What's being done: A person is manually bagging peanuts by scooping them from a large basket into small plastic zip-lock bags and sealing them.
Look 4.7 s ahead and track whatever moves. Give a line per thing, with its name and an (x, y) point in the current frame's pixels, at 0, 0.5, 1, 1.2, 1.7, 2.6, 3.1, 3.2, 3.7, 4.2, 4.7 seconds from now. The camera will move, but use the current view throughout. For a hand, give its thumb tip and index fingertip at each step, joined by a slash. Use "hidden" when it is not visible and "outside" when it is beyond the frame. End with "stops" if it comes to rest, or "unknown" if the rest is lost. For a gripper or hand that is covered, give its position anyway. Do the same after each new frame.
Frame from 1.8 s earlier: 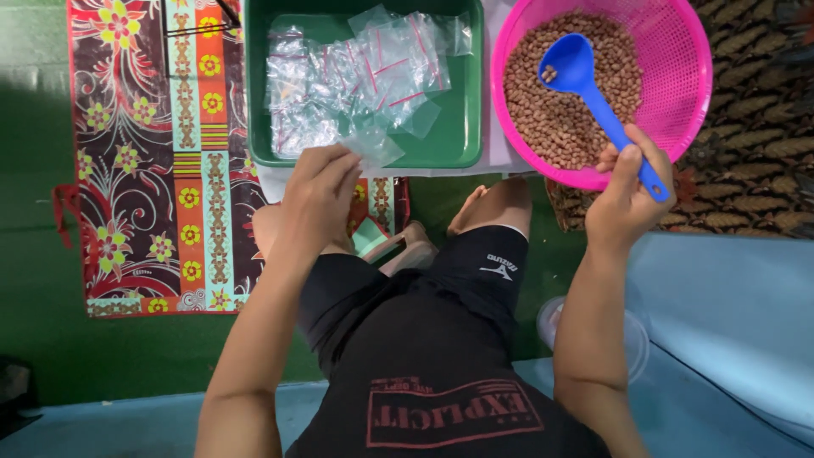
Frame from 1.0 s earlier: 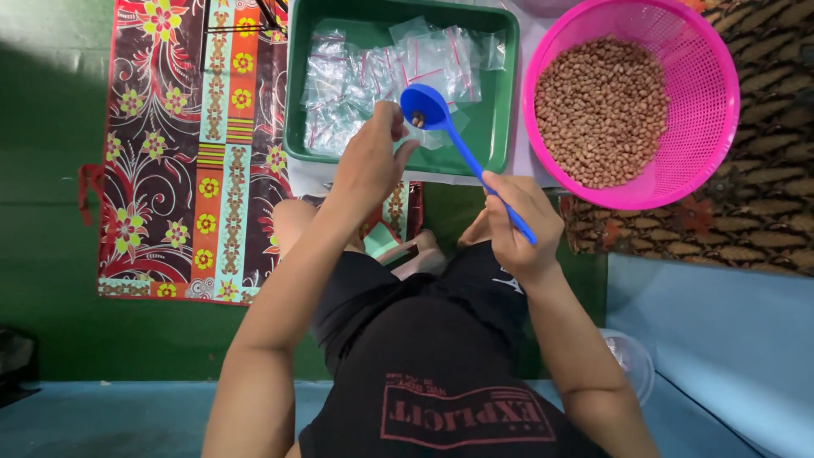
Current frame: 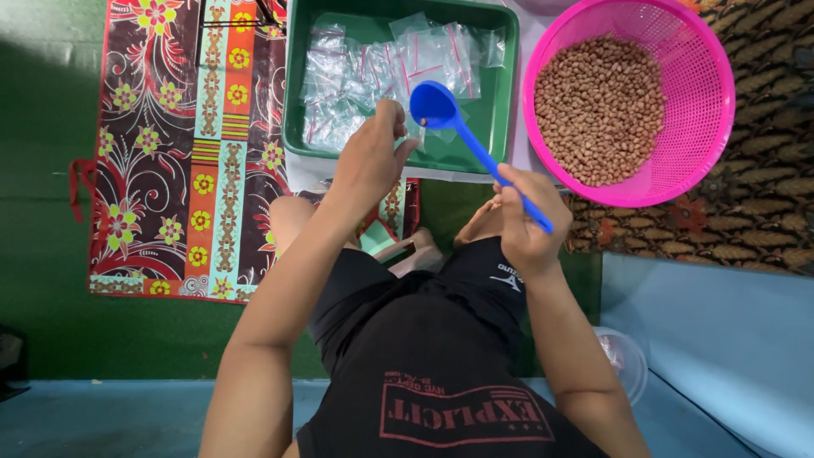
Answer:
blue plastic scoop: (469, 140) (659, 90) (544, 215) (522, 235) (491, 256) (529, 244) (521, 259) (517, 268) (524, 299) (488, 295) (512, 291)
small clear zip-lock bag: (410, 130) (393, 124) (450, 234) (448, 241) (444, 247) hidden hidden hidden hidden hidden hidden
small clear zip-lock bag: hidden hidden hidden hidden hidden hidden hidden hidden (404, 66) (449, 268) (442, 275)
left hand: (415, 142)/(401, 121) (405, 138)/(400, 133) (439, 240)/(453, 212) (441, 238)/(446, 216) (438, 243)/(441, 237) outside (412, 75)/(413, 42) (415, 72)/(421, 38) (420, 75)/(395, 66) (441, 275)/(440, 265) (432, 281)/(434, 276)
right hand: (505, 185)/(499, 167) (623, 167)/(635, 145) (464, 241)/(467, 228) (458, 245)/(457, 235) (455, 245)/(456, 238) (493, 231)/(500, 225) (478, 243)/(482, 234) (467, 253)/(470, 243) (470, 278)/(472, 273) (462, 266)/(459, 258) (450, 271)/(467, 265)

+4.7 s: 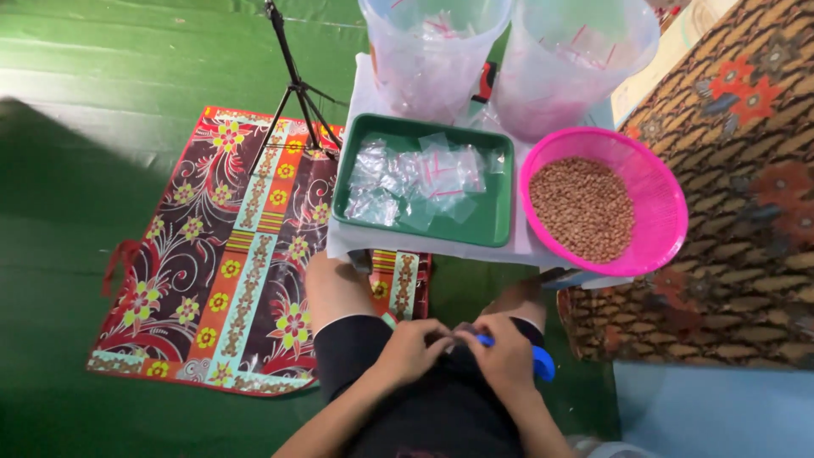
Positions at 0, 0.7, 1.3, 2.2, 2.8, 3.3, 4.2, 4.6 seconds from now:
blue plastic scoop: (519, 355) (500, 369) (503, 345) (584, 218) (593, 223) (520, 203) (516, 299) (490, 317)
small clear zip-lock bag: (455, 338) (438, 327) (448, 338) (414, 251) (425, 234) (437, 196) (460, 264) (453, 313)
left hand: (447, 344)/(448, 340) (430, 340)/(425, 338) (432, 346)/(447, 335) (407, 254)/(407, 248) (418, 236)/(420, 231) (433, 203)/(424, 183) (457, 269)/(463, 267) (447, 317)/(453, 297)
right hand: (463, 336)/(479, 329) (452, 347)/(460, 352) (459, 345)/(464, 348) (606, 242)/(599, 229) (630, 250)/(617, 238) (562, 233)/(549, 219) (477, 296)/(497, 261) (461, 316)/(462, 307)

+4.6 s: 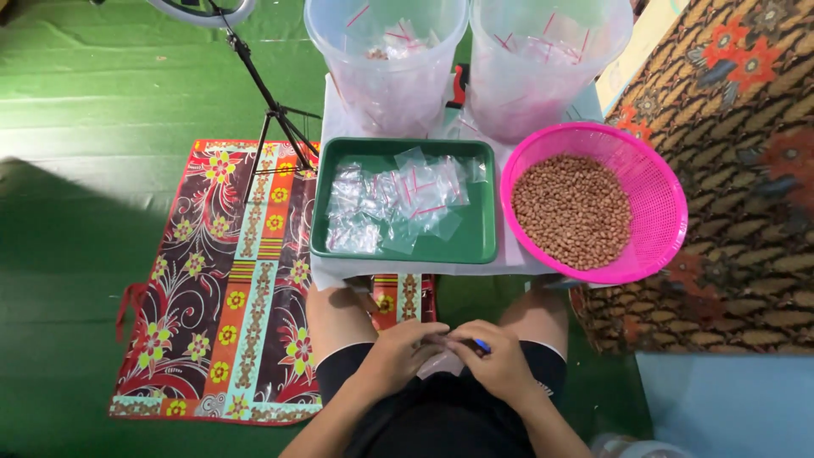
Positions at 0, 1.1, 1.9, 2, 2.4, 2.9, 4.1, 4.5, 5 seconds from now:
blue plastic scoop: (482, 346) (501, 346) (516, 381) (519, 384) (507, 356) (483, 353) (491, 335) (514, 385) (584, 218)
small clear zip-lock bag: hidden hidden hidden hidden (433, 276) (437, 355) (447, 337) (440, 347) (417, 335)
left hand: (438, 350)/(441, 329) (406, 150)/(398, 131) (417, 197)/(413, 189) (414, 191)/(408, 191) (429, 296)/(437, 275) (421, 362)/(425, 353) (440, 359)/(445, 332) (409, 357)/(412, 340) (416, 342)/(415, 336)
right hand: (452, 348)/(452, 338) (475, 349)/(477, 335) (463, 364)/(467, 355) (467, 366)/(468, 358) (469, 358)/(494, 312) (452, 357)/(451, 349) (494, 379)/(503, 381) (509, 339)/(513, 334) (603, 244)/(605, 231)

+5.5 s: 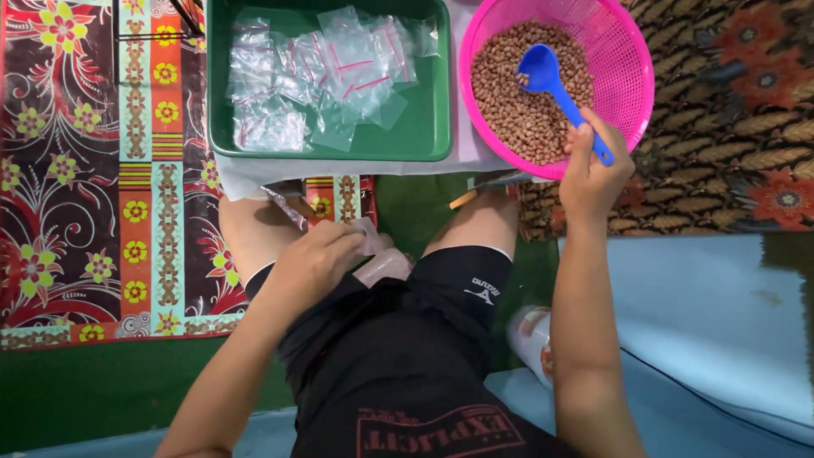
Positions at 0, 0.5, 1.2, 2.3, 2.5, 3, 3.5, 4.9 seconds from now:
blue plastic scoop: (560, 97) (561, 105) (560, 106) (415, 133) (508, 241) (436, 264) (437, 268) (471, 263)
small clear zip-lock bag: (365, 237) (362, 226) (356, 212) (358, 106) (367, 162) (395, 264) (394, 270) hidden
left hand: (365, 249)/(362, 243) (359, 235)/(358, 229) (351, 222)/(349, 214) (353, 123)/(343, 106) (363, 165)/(357, 167) (384, 277)/(386, 261) (388, 271)/(392, 268) (352, 83)/(350, 62)
right hand: (585, 125)/(579, 111) (585, 134)/(580, 118) (601, 133)/(590, 119) (450, 206)/(443, 184) (565, 289)/(528, 264) (411, 268)/(409, 261) (409, 269)/(407, 266) (440, 267)/(442, 260)

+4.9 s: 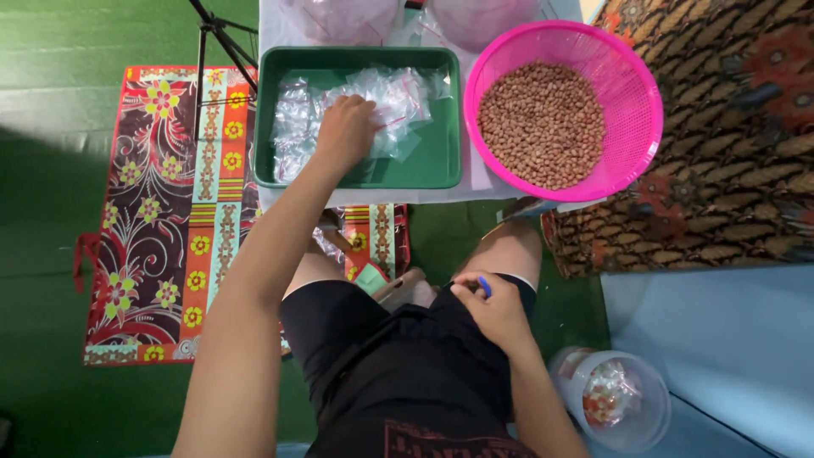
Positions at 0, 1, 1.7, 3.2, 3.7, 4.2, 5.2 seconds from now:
blue plastic scoop: (485, 288) (428, 286) (473, 293) (558, 138) (444, 145) (402, 155) (443, 284)
small clear zip-lock bag: hidden (387, 280) (416, 291) (387, 249) (372, 140) (370, 140) (408, 288)
left hand: (374, 127)/(373, 110) (394, 301)/(387, 299) (399, 307)/(421, 288) (374, 255)/(377, 247) (372, 154)/(359, 138) (372, 151)/(356, 137) (402, 286)/(404, 280)
right hand: (454, 291)/(457, 284) (395, 299)/(397, 292) (428, 291)/(433, 291) (605, 162)/(590, 152) (496, 176)/(484, 164) (436, 220)/(432, 200) (417, 288)/(414, 280)

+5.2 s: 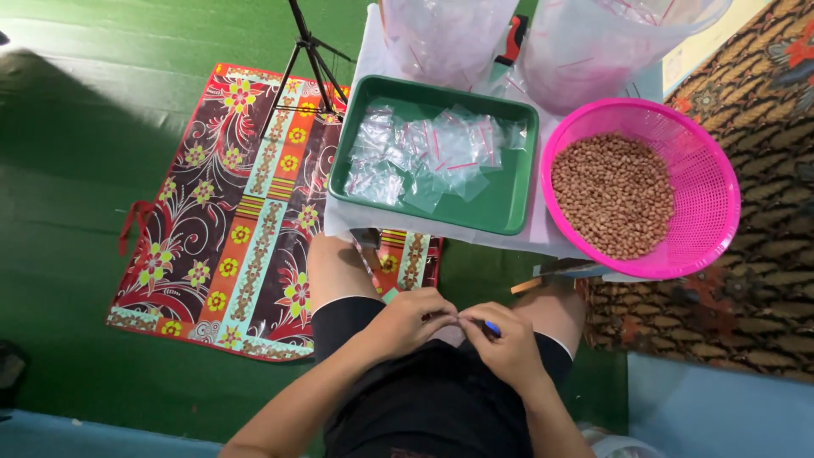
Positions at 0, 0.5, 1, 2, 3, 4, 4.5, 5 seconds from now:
blue plastic scoop: (491, 328) (532, 311) (529, 325) (527, 340) (492, 352) (478, 319) (501, 332) (539, 338)
small clear zip-lock bag: (455, 324) (441, 132) hidden hidden hidden hidden hidden hidden
small clear zip-lock bag: hidden hidden hidden (388, 173) (456, 314) (439, 311) (453, 311) (448, 307)
left hand: (450, 321)/(453, 315) (454, 123)/(458, 120) (416, 163)/(417, 152) (395, 170)/(391, 168) (441, 315)/(439, 311) (448, 320)/(441, 303) (445, 310)/(457, 311) (442, 306)/(440, 309)
right hand: (464, 326)/(463, 317) (498, 302)/(502, 293) (499, 320)/(503, 314) (468, 325)/(474, 322) (466, 313)/(467, 306) (436, 318)/(446, 312) (462, 319)/(467, 321) (570, 287)/(549, 276)

